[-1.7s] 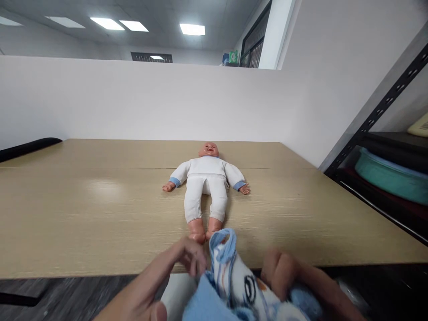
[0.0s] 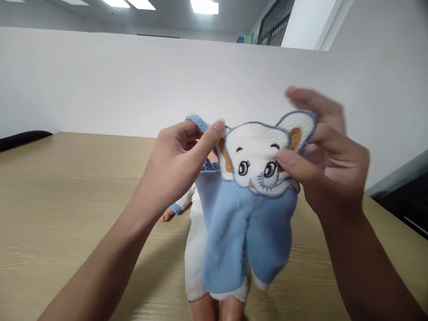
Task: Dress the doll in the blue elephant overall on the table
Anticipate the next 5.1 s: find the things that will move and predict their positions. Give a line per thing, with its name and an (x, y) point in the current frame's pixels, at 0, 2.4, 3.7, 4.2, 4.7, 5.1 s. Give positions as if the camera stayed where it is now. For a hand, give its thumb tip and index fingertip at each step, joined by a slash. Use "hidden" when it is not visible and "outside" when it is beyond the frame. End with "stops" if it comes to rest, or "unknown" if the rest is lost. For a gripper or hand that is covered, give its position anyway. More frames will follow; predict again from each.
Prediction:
blue elephant overall: (249, 203) (237, 223) outside outside outside (235, 300)
left hand: (231, 123)/(219, 151) (206, 223)/(224, 202) (199, 299)/(217, 307) outside outside (216, 319)/(212, 273)

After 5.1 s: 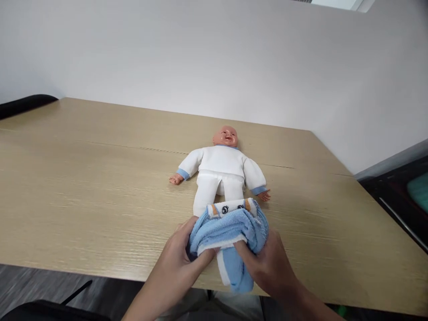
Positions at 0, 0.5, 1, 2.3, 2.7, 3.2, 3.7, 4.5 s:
blue elephant overall: (229, 235) (225, 219) (227, 224) (213, 235) (215, 232) (220, 219) (222, 213) (224, 216)
left hand: (215, 242)/(213, 219) (215, 215)/(214, 207) (215, 225)/(212, 215) (204, 233)/(201, 220) (204, 234)/(200, 217) (198, 211)/(202, 214) (207, 210)/(211, 206) (202, 203)/(201, 195)
right hand: (234, 236)/(231, 219) (231, 217)/(233, 216) (236, 223)/(244, 227) (221, 237)/(217, 225) (223, 241)/(216, 238) (223, 233)/(221, 216) (226, 239)/(217, 201) (239, 206)/(236, 196)

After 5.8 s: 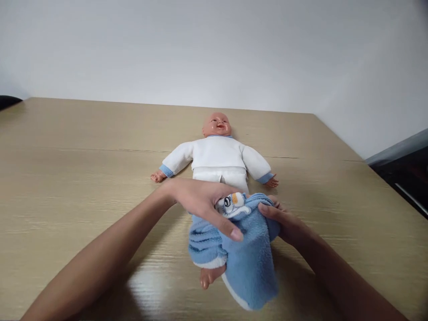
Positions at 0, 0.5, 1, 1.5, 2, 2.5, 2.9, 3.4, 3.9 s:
blue elephant overall: (237, 243) (235, 240) (238, 238) (244, 242) (246, 240) (246, 234) (246, 234) (248, 230) (244, 232)
left hand: (239, 246)/(240, 226) (237, 244)/(235, 232) (248, 223)/(251, 217) (232, 249)/(248, 231) (238, 249)/(247, 241) (231, 254)/(243, 238) (242, 242)/(243, 237) (224, 264)/(247, 242) (234, 255)/(242, 239)
right hand: (257, 207)/(256, 219) (256, 218)/(247, 222) (262, 217)/(244, 207) (262, 226)/(245, 216) (284, 270)/(237, 238) (268, 239)/(234, 207) (290, 259)/(234, 219) (300, 256)/(232, 211) (282, 250)/(247, 226)

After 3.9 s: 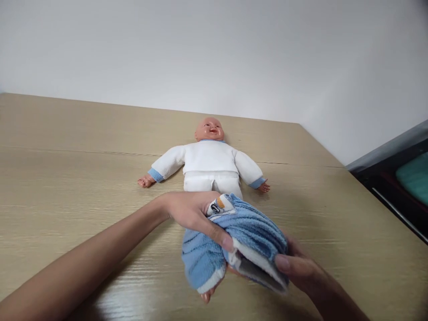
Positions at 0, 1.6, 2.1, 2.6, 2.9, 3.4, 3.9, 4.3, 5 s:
blue elephant overall: (237, 241) (229, 270) (230, 277) (231, 273) (228, 270) (225, 262) (233, 252) (222, 242) (210, 229)
left hand: (227, 267)/(235, 249) (226, 267)/(234, 238) (225, 278)/(237, 244) (224, 272)/(233, 239) (227, 269)/(233, 237) (230, 261)/(235, 232) (233, 269)/(237, 226) (223, 246)/(223, 232) (187, 218)/(192, 207)

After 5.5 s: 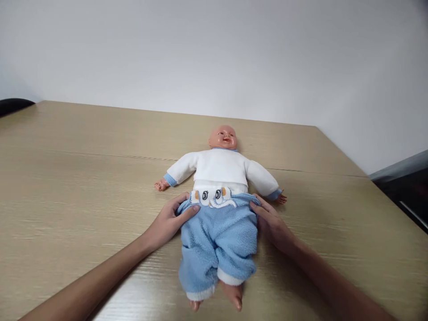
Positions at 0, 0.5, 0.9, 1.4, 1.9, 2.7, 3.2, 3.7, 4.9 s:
blue elephant overall: (218, 234) (217, 216) (216, 209) (222, 213) (220, 216) stops
baby doll in white clothes: (221, 184) (221, 184) (218, 188) (222, 189) stops
left hand: (200, 205)/(202, 201) (201, 180)/(199, 180) (201, 172)/(199, 176) (198, 176)/(205, 179) (188, 201)/(195, 188) (196, 184)/(199, 177) (197, 182)/(204, 177) (190, 177)/(194, 178) (194, 172)/(199, 174)
right hand: (249, 203)/(246, 203) (249, 184)/(248, 186) (242, 178)/(240, 182) (248, 178)/(239, 177) (249, 214)/(244, 194) (251, 186)/(241, 183) (251, 185)/(240, 184) (251, 187)/(250, 187) (252, 181)/(248, 178)

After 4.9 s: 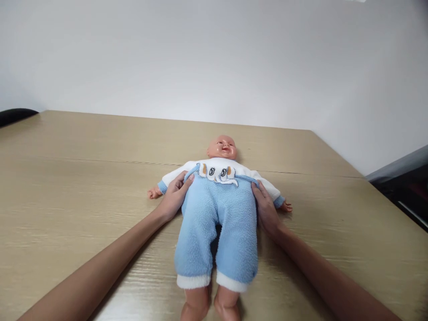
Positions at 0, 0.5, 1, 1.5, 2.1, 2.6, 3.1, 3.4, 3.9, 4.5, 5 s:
left hand: (194, 176)/(198, 177) (191, 174)/(194, 176) (188, 176)/(190, 176) (188, 179)/(189, 180) (182, 186)/(185, 182) (177, 168)/(180, 172) (187, 163)/(188, 168) (191, 164)/(190, 170) (199, 160)/(198, 164) (208, 160)/(205, 163) (197, 170)/(198, 167)
right hand: (251, 183)/(246, 181) (254, 183)/(254, 188) (223, 154)/(225, 155) (181, 173)/(178, 177) (204, 160)/(189, 155) (193, 162)/(190, 144) (196, 169)/(203, 166) (204, 168)/(212, 164) (209, 164)/(218, 162) (209, 159)/(217, 158) (257, 183)/(257, 181)

